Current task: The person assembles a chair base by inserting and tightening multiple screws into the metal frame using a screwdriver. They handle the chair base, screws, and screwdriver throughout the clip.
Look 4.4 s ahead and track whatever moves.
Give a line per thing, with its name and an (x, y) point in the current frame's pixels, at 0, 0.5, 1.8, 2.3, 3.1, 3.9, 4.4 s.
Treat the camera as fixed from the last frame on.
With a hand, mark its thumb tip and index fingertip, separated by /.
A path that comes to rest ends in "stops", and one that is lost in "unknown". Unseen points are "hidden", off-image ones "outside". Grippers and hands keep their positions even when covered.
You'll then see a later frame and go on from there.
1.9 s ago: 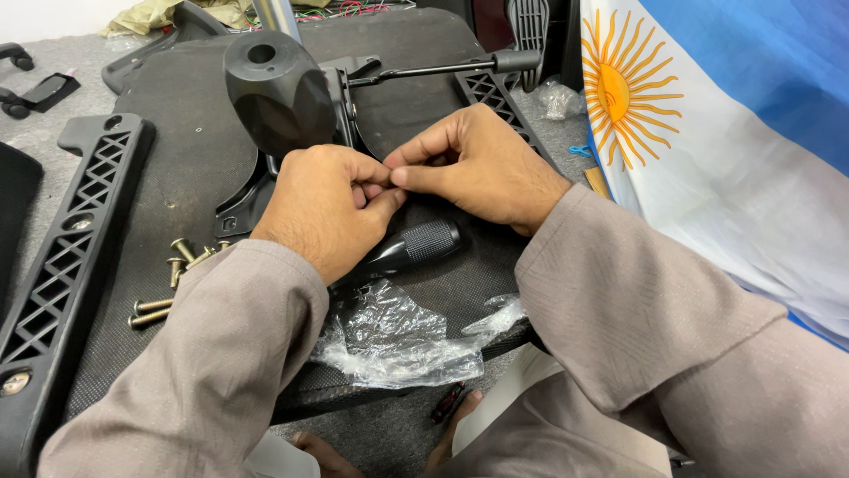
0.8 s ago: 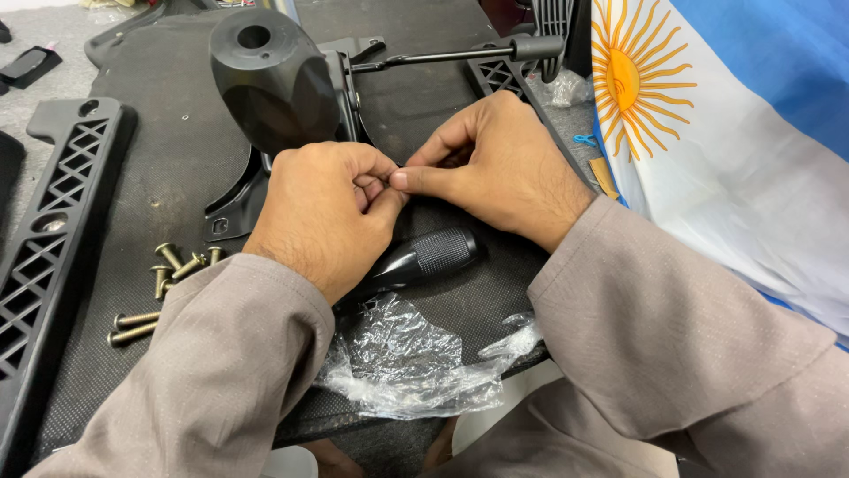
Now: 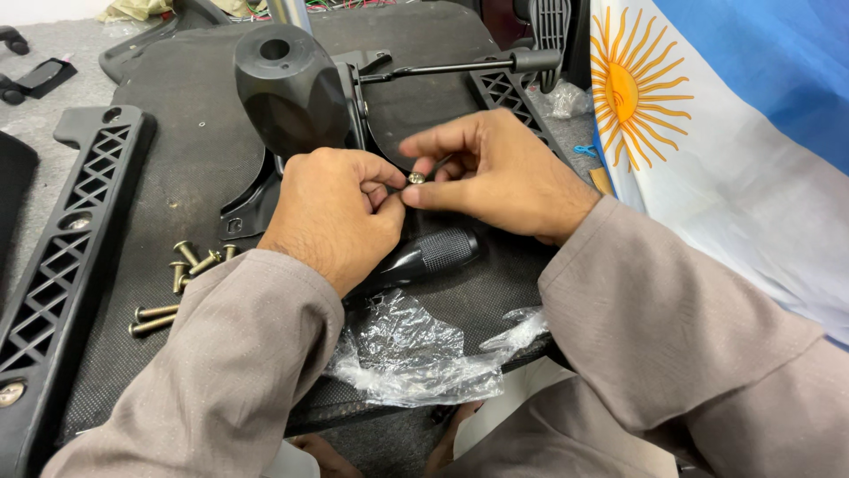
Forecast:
right hand: (408, 198)/(401, 158) (420, 191)/(435, 178) (404, 182)/(405, 176) (409, 176)/(410, 158) (413, 189)/(413, 182) (413, 178)/(435, 178) (402, 184)/(392, 176)

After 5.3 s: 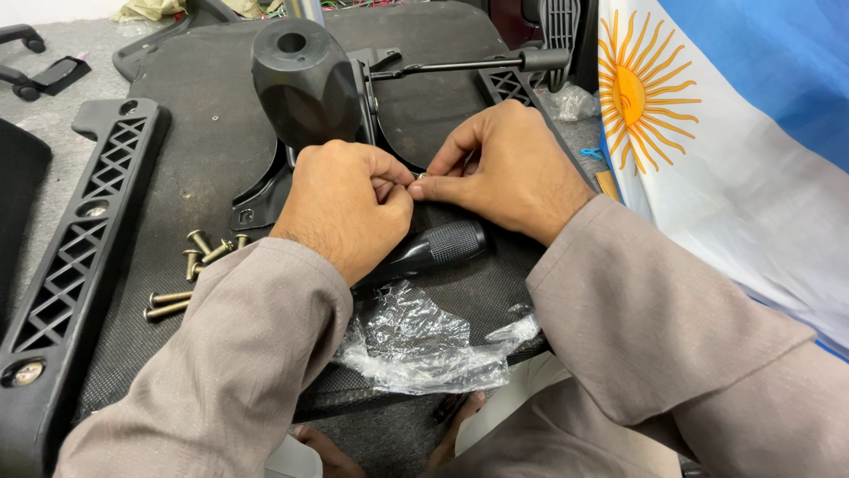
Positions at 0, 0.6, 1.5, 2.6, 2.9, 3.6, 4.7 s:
right hand: (433, 191)/(447, 178) (421, 190)/(397, 175) (419, 192)/(402, 178) (413, 186)/(397, 174) (411, 172)/(403, 167) (422, 181)/(424, 168) (431, 186)/(448, 166)

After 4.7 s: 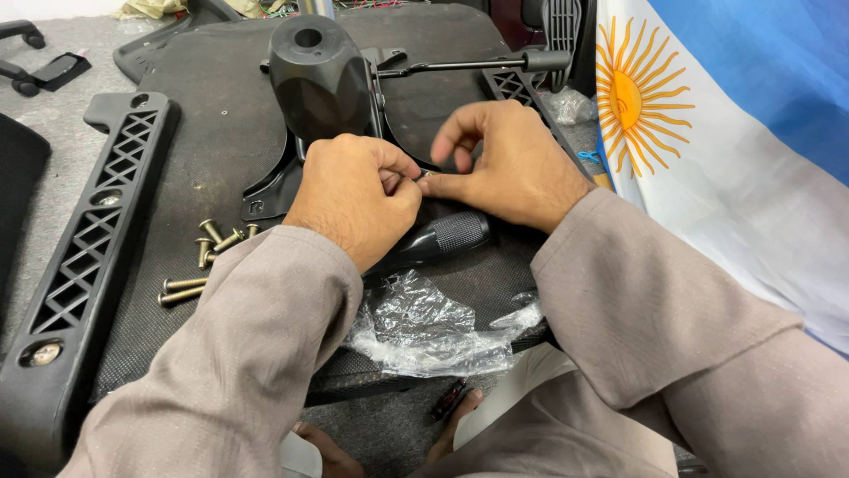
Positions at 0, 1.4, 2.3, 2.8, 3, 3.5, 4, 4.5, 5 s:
right hand: (433, 188)/(450, 168) (435, 170)/(424, 163) (437, 179)/(458, 173) (428, 184)/(419, 172) (435, 181)/(453, 176) (428, 182)/(423, 174) (441, 181)/(454, 175) (427, 182)/(413, 162) (428, 189)/(416, 174)

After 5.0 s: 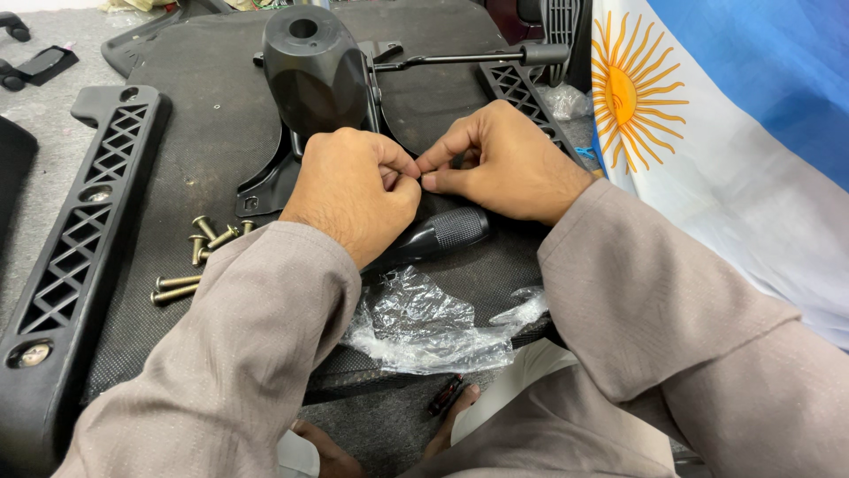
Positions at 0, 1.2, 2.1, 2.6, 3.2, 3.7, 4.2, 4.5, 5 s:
right hand: (422, 186)/(411, 171) (422, 181)/(418, 170) (430, 182)/(440, 171) (433, 184)/(435, 172) (430, 180)/(415, 170) (429, 179)/(418, 168) (433, 185)/(439, 174) (426, 179)/(421, 170) (423, 185)/(412, 169)

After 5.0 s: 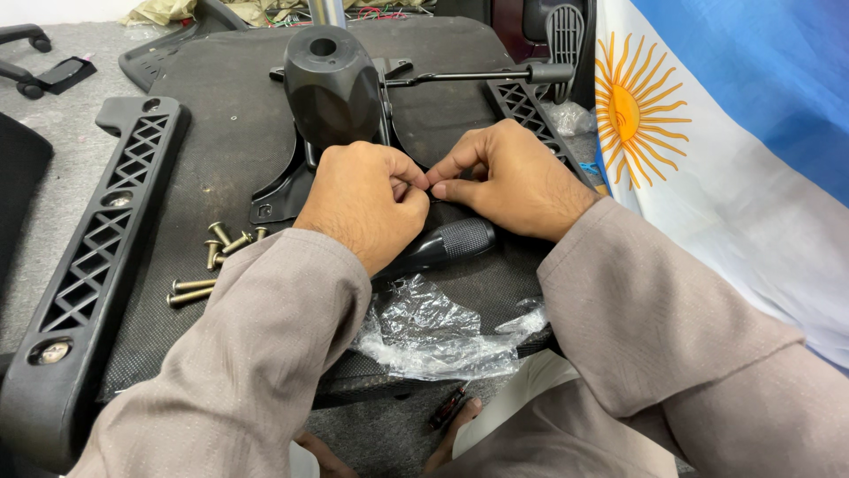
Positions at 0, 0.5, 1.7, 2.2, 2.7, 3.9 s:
right hand: (433, 195)/(423, 180) (430, 191)/(430, 179) (431, 194)/(435, 178) (440, 194)/(430, 182) (437, 199)/(431, 187) (435, 191)/(441, 178)

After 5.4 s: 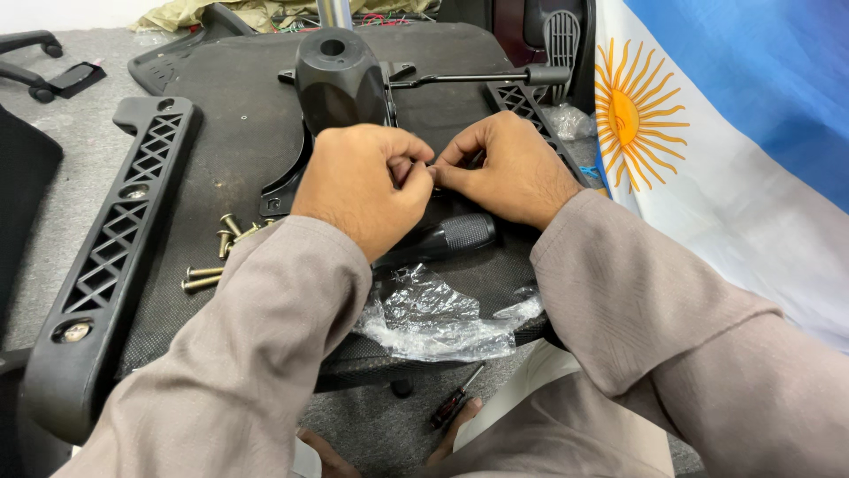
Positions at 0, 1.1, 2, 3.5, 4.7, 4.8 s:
brass-colored screw: (435, 174) (438, 197) (438, 197) hidden hidden hidden
long brass-colored screw: (202, 281) (202, 281) (270, 275) (300, 219) (318, 169) (304, 170)
black-handled flathead screwdriver: (430, 240) (430, 240) (408, 250) (370, 244) stops
left hand: (425, 173)/(428, 158) (192, 224)/(209, 200) (276, 286)/(262, 263) (234, 221)/(241, 203) (300, 206)/(303, 187) (302, 208)/(305, 188)
right hand: (439, 173)/(446, 172) (364, 261)/(379, 238) (354, 271)/(355, 250) (322, 218)/(326, 205) (337, 182)/(337, 172) (328, 186)/(326, 173)

